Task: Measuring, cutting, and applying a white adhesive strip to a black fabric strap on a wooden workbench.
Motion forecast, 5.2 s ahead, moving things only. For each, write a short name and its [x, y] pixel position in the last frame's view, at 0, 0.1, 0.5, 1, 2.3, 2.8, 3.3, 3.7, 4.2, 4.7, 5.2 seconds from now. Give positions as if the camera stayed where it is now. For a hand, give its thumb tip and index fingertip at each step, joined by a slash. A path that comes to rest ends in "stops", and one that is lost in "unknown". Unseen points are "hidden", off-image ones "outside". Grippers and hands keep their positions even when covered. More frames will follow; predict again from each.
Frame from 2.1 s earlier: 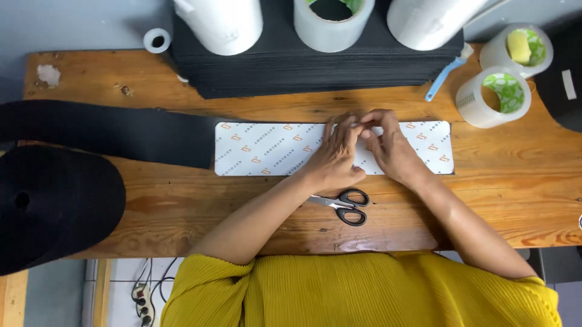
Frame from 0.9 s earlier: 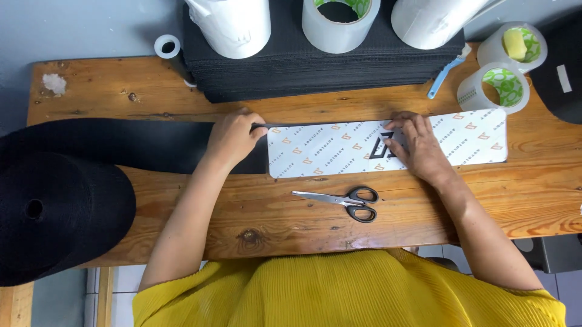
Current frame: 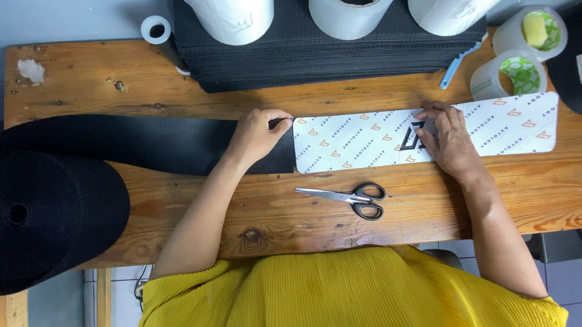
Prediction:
white printed adhesive strip: [418, 136] [417, 136] [417, 135] [367, 139] [334, 137] [332, 138] [329, 137] stops
black fabric strap: [182, 145] [182, 145] [187, 143] [153, 133] [173, 126] stops
left hand: [289, 121]/[292, 120] [295, 121]/[293, 120] [294, 122]/[291, 121] [246, 118]/[243, 115] [314, 152]/[315, 128] stops
right hand: [419, 130]/[419, 116] [418, 130]/[419, 114] [419, 130]/[418, 115] [371, 135]/[373, 119] [457, 113]/[454, 121] [453, 120]/[451, 125] [446, 122]/[446, 128] [445, 121]/[445, 128] [444, 118]/[445, 127] [446, 117]/[446, 122] [448, 116]/[446, 120]

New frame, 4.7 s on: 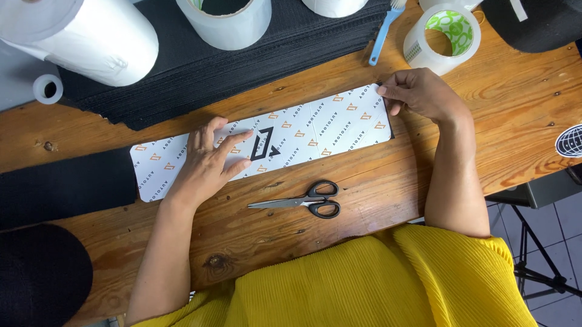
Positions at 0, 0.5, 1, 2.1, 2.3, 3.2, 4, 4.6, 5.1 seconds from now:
white printed adhesive strip: [264, 144] [264, 143] [264, 143] [263, 143] [263, 143] [290, 138] [320, 139] [330, 138] [337, 137]
left hand: [248, 162]/[246, 137] [249, 163]/[247, 137] [249, 163]/[246, 138] [249, 162]/[247, 136] [249, 162]/[247, 136] [268, 159]/[276, 127] [303, 162]/[304, 134] [311, 161]/[297, 136] [181, 151]/[182, 150]
right hand: [381, 94]/[384, 98] [380, 93]/[381, 97] [380, 97]/[379, 99] [380, 93]/[383, 95] [380, 93]/[383, 95] [404, 84]/[413, 89] [447, 80]/[458, 80] [307, 119]/[313, 113] [311, 117]/[318, 114]

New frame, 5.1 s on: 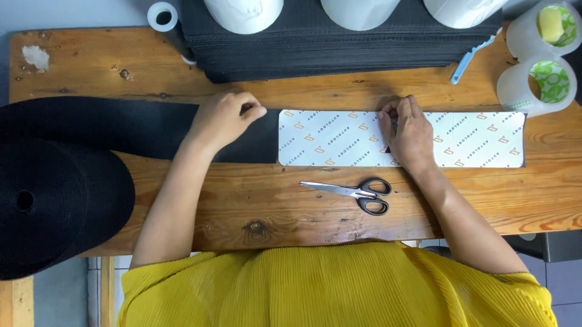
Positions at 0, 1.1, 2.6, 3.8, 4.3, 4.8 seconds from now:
white printed adhesive strip: [401, 139] [413, 134] [411, 132] [406, 132] [359, 131] [333, 135]
left hand: [261, 110]/[258, 111] [284, 108]/[278, 113] [288, 112]/[290, 115] [286, 106]/[283, 111] [242, 112]/[233, 114] [224, 119]/[215, 112]
right hand: [381, 115]/[389, 113] [389, 114]/[398, 112] [391, 112]/[397, 111] [383, 111]/[388, 107] [359, 125]/[359, 115] [491, 98]/[480, 105]

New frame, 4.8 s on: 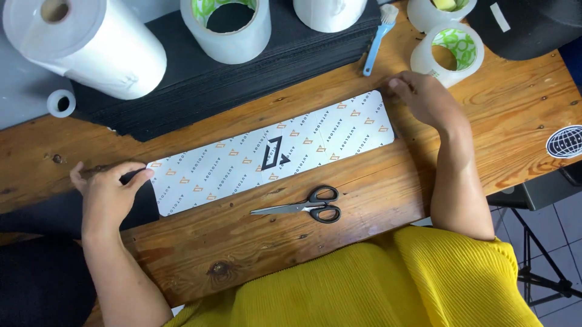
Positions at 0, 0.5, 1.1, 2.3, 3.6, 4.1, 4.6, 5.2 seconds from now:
white printed adhesive strip: [272, 153] [272, 152] [274, 150] [273, 149] [275, 148] [287, 143] [306, 139] [308, 140]
left hand: [154, 174]/[145, 169] [154, 174]/[145, 172] [156, 172]/[147, 171] [151, 170]/[147, 167] [153, 169]/[148, 169] [164, 166]/[161, 167] [181, 162]/[181, 166] [184, 164]/[183, 154]
right hand: [393, 80]/[390, 88] [373, 97]/[388, 107] [375, 92]/[382, 101] [390, 79]/[385, 99] [382, 93]/[386, 101] [394, 87]/[406, 96] [413, 83]/[418, 85] [417, 84]/[422, 84]

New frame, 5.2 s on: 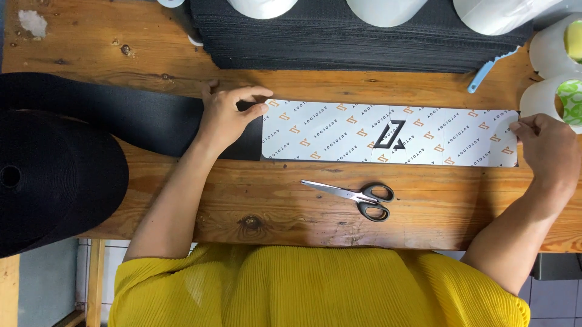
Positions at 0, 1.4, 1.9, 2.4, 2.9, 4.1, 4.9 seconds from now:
white printed adhesive strip: [390, 134] [389, 133] [401, 141] [400, 140] [400, 141] [404, 141] [421, 144]
clear tape roll with green core: [558, 104] [558, 104] [558, 104] [558, 104] [558, 104] [569, 101] [532, 141]
left hand: [268, 109]/[271, 97] [267, 103]/[266, 107] [280, 112]/[278, 116] [277, 112]/[277, 116] [279, 111]/[278, 116] [281, 111]/[280, 116] [299, 115]/[298, 118]
right hand: [516, 123]/[518, 125] [514, 116]/[518, 122] [524, 125]/[529, 132] [518, 127]/[529, 129] [523, 131]/[533, 131] [544, 125]/[575, 117] [522, 171]/[538, 162]

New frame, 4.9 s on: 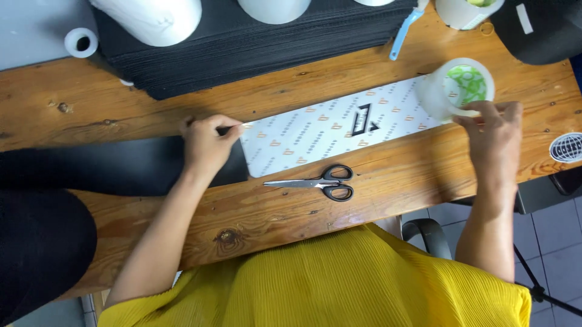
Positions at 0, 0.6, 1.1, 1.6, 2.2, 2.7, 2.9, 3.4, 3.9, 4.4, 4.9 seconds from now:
white printed adhesive strip: [359, 121] [386, 110] [379, 110] [375, 109] [376, 110] [374, 109] [375, 109] [378, 108] [377, 108] [373, 109] [372, 110]
black fabric strap: [141, 166] [141, 166] [141, 166] [159, 164] [163, 166] [152, 167] [151, 165] [165, 168] [167, 161] stops
clear tape roll with green core: [457, 90] [476, 79] stops
left hand: [241, 126]/[242, 129] [270, 116]/[271, 113] [270, 117]/[271, 113] [263, 126]/[259, 113] [266, 172]/[267, 130] [242, 153]/[254, 136] [243, 157]/[253, 142] [268, 116]/[267, 115] [268, 117]/[268, 119] [268, 117]/[270, 117] [269, 117]/[272, 116]
right hand: [457, 119]/[466, 107] [339, 136]/[323, 125] [288, 139]/[282, 128] [287, 139]/[279, 126] [291, 140]/[282, 128] [290, 138]/[280, 128] [291, 138]/[280, 126] [291, 140]/[281, 127] [290, 139]/[280, 127] [285, 138]/[275, 126] [285, 138]/[274, 127]

